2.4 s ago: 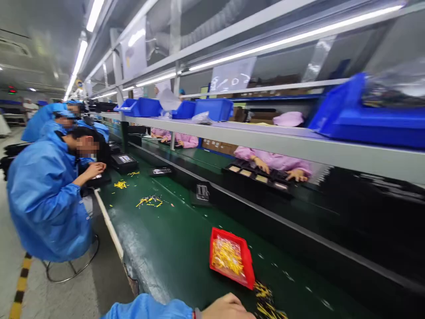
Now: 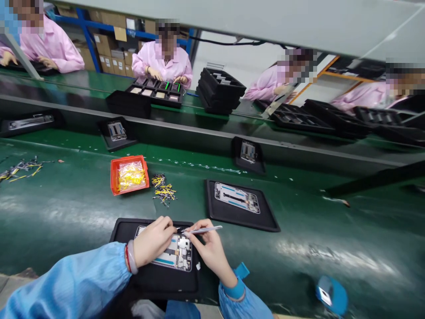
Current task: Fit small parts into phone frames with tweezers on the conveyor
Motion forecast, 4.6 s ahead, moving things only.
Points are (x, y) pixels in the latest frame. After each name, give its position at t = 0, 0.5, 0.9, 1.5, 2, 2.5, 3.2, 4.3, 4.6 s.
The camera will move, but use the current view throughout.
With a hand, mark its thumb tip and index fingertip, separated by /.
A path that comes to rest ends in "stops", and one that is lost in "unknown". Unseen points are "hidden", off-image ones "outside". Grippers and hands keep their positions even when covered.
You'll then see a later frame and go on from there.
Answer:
silver tweezers: (202, 230) (201, 232) (201, 233) (200, 235) (206, 226) (197, 228) (195, 229) (193, 236) (192, 237)
left hand: (170, 233)/(174, 237) (172, 235)/(173, 238) (173, 240)/(175, 239) (175, 242)/(174, 239) (173, 241)/(175, 239) (167, 234)/(169, 238) (165, 233)/(168, 238) (162, 243)/(166, 243) (163, 243)/(165, 243)
right hand: (187, 232)/(194, 232) (186, 233)/(192, 235) (186, 233)/(191, 235) (190, 233)/(193, 235) (191, 227)/(197, 222) (184, 231)/(188, 226) (181, 232)/(185, 230) (179, 236)/(176, 238) (178, 237)/(176, 236)

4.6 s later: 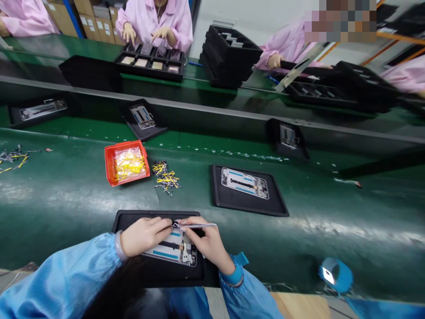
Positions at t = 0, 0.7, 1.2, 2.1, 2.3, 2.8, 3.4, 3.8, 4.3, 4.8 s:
silver tweezers: (198, 226) (199, 226) (199, 227) (205, 231) (202, 232) (195, 234) (229, 219) (223, 216) (220, 216) (219, 238)
left hand: (167, 233)/(170, 231) (169, 233)/(172, 230) (170, 231)/(172, 230) (169, 229)/(171, 229) (169, 229)/(172, 229) (163, 224)/(170, 225) (165, 227)/(174, 232) (159, 229)/(174, 231) stops
right hand: (183, 226)/(180, 226) (185, 226)/(183, 226) (185, 227)/(182, 228) (190, 229)/(190, 230) (188, 230)/(187, 233) (185, 232)/(181, 228) (214, 217)/(221, 213) (208, 216)/(216, 211) (207, 215)/(211, 211) (212, 237)/(211, 245)

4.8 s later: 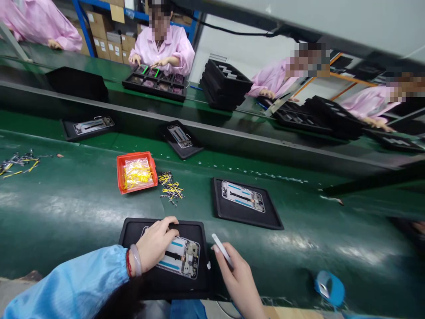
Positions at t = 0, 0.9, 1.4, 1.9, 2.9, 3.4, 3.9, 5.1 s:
silver tweezers: (222, 249) hidden hidden hidden (242, 219) hidden hidden (157, 163)
black tray with phone frame: (166, 258) (168, 258) (184, 275) (228, 227) (293, 156) stops
black tray with phone frame: (246, 202) (246, 202) (246, 202) (246, 202) (248, 207) hidden hidden (138, 249)
small strip part: hidden hidden hidden hidden hidden hidden (166, 180) (139, 158)
left hand: (161, 238)/(176, 237) (167, 236)/(179, 235) (167, 236)/(177, 225) (126, 252)/(134, 241) (165, 191)/(168, 188) (166, 192)/(168, 193) (166, 188)/(167, 191) (136, 160)/(138, 160)

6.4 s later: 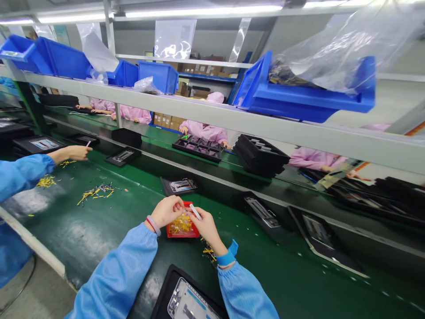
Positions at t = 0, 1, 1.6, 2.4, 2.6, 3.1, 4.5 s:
silver tweezers: (195, 212) (198, 214) (207, 220) (213, 258) (216, 263) (233, 294) outside
small strip part: (185, 209) hidden (197, 217) (206, 241) (209, 249) (205, 263) (219, 317)
left hand: (179, 210)/(182, 208) (174, 209)/(176, 215) (196, 217)/(196, 218) (209, 242)/(205, 245) (211, 253)/(207, 249) (210, 264)/(202, 264) (206, 312)/outside
right hand: (189, 213)/(184, 212) (192, 215)/(187, 214) (199, 218)/(197, 221) (204, 254)/(204, 264) (206, 258)/(207, 271) (215, 284)/(217, 297) outside

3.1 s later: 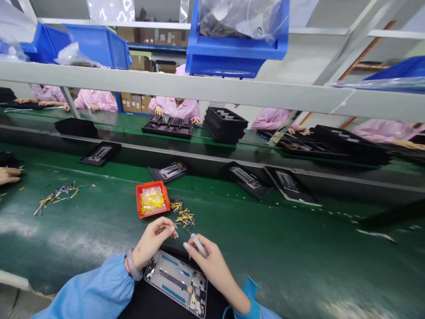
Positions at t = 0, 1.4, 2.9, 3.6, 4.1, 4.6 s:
silver tweezers: (199, 245) (220, 270) (222, 272) (212, 271) stops
small strip part: (175, 229) (193, 266) (192, 264) (189, 263) (188, 264) (187, 269)
left hand: (177, 229)/(173, 231) (184, 266)/(185, 273) (187, 275)/(188, 274) (179, 264)/(182, 271) (180, 262)/(182, 269) (178, 265)/(178, 273)
right hand: (184, 243)/(188, 252) (204, 267)/(205, 270) (207, 267)/(208, 271) (197, 265)/(198, 268) (194, 264)/(195, 267) (193, 268)/(190, 273)

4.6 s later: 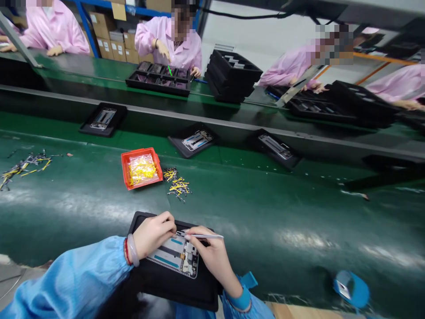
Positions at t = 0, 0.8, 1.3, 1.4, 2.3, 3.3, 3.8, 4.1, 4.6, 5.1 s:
silver tweezers: (203, 236) (203, 234) (205, 235) (205, 235) (202, 237) (201, 237) (202, 239) (202, 241) (212, 241) (204, 244)
left hand: (172, 229)/(172, 235) (168, 243)/(171, 240) (170, 247)/(170, 242) (170, 247)/(171, 242) (168, 241)/(171, 239) (170, 240)/(172, 239) (170, 239)/(173, 238) stops

